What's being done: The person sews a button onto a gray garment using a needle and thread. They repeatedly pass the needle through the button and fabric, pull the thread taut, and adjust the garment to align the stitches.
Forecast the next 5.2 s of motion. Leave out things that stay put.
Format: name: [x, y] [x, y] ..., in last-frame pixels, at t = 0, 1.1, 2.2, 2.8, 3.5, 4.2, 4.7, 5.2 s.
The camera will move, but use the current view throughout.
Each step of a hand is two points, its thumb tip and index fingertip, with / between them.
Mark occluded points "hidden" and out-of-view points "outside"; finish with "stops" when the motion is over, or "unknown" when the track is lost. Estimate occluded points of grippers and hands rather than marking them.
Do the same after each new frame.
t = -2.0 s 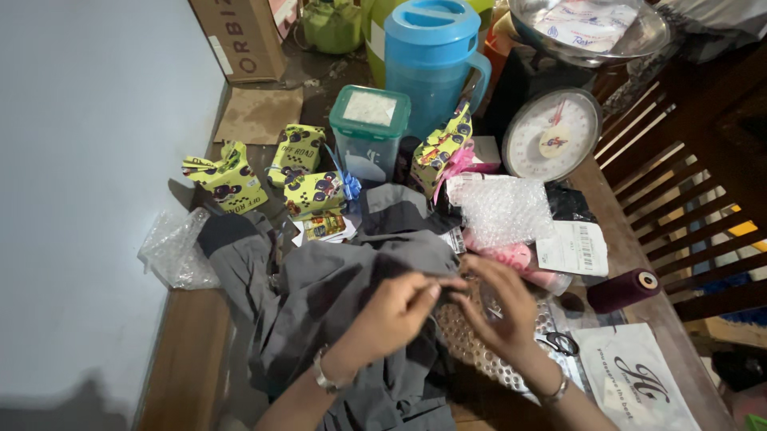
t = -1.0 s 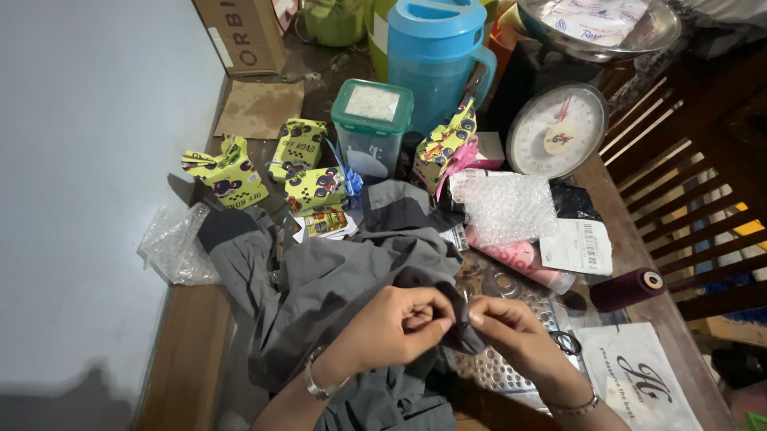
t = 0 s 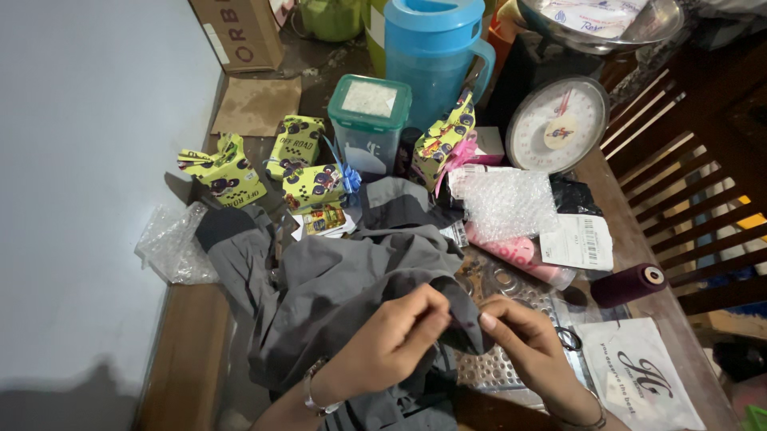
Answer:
left hand: [444, 319]/[439, 321] [450, 337]/[449, 334] [466, 331]/[458, 330] [465, 333]/[464, 334] [439, 328]/[442, 334] [469, 357]/[461, 365] [474, 368]/[474, 359] [481, 348]/[474, 340]
right hand: [484, 319]/[475, 328] [490, 319]/[491, 316] [486, 326]/[486, 312] [472, 341]/[481, 329] [482, 327]/[476, 309] [494, 321]/[490, 316] [491, 319]/[487, 314] [487, 321]/[488, 312]

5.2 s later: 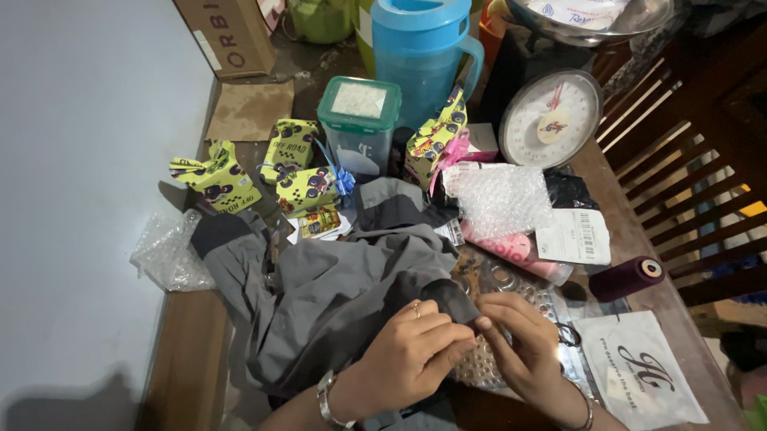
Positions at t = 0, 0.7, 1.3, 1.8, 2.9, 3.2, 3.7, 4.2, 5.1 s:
sewing needle with thread: hidden hidden hidden hidden [464, 331] [491, 315] [470, 340] [532, 298] hidden
left hand: [472, 349]/[465, 341] [464, 369]/[483, 354] [462, 335]/[453, 323] [460, 359]/[452, 353] [453, 333]/[445, 327] [446, 330]/[435, 326] [451, 345]/[441, 337] [437, 326]/[424, 321] [449, 340]/[457, 327]
right hand: [479, 320]/[480, 311] [494, 308]/[490, 303] [483, 319]/[482, 312] [487, 307]/[486, 301] [473, 340]/[474, 330] [490, 323]/[492, 315] [475, 350]/[479, 345] [532, 313]/[532, 311] [490, 350]/[490, 332]

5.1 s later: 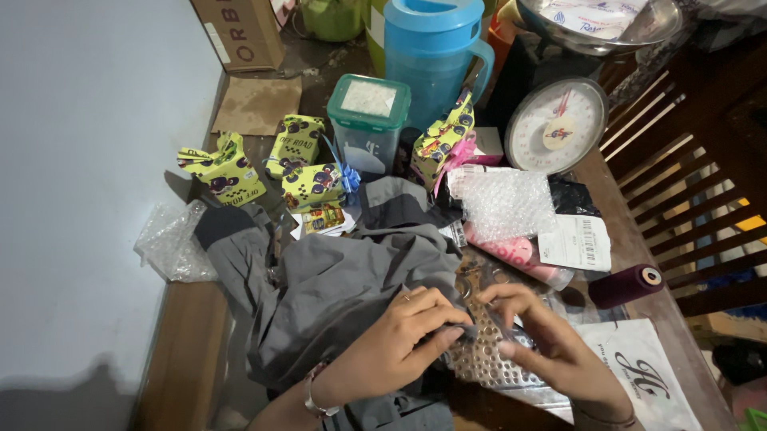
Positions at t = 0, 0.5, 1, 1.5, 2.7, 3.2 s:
left hand: [456, 337]/[464, 326] [454, 369]/[475, 360] [446, 380]/[470, 378] [460, 350]/[460, 332] [453, 369]/[468, 360] [444, 397]/[477, 389]
right hand: [495, 349]/[496, 331] [492, 340]/[513, 341] [499, 356]/[516, 359] [482, 359]/[485, 342] [484, 371]/[477, 347] [489, 373]/[509, 369]

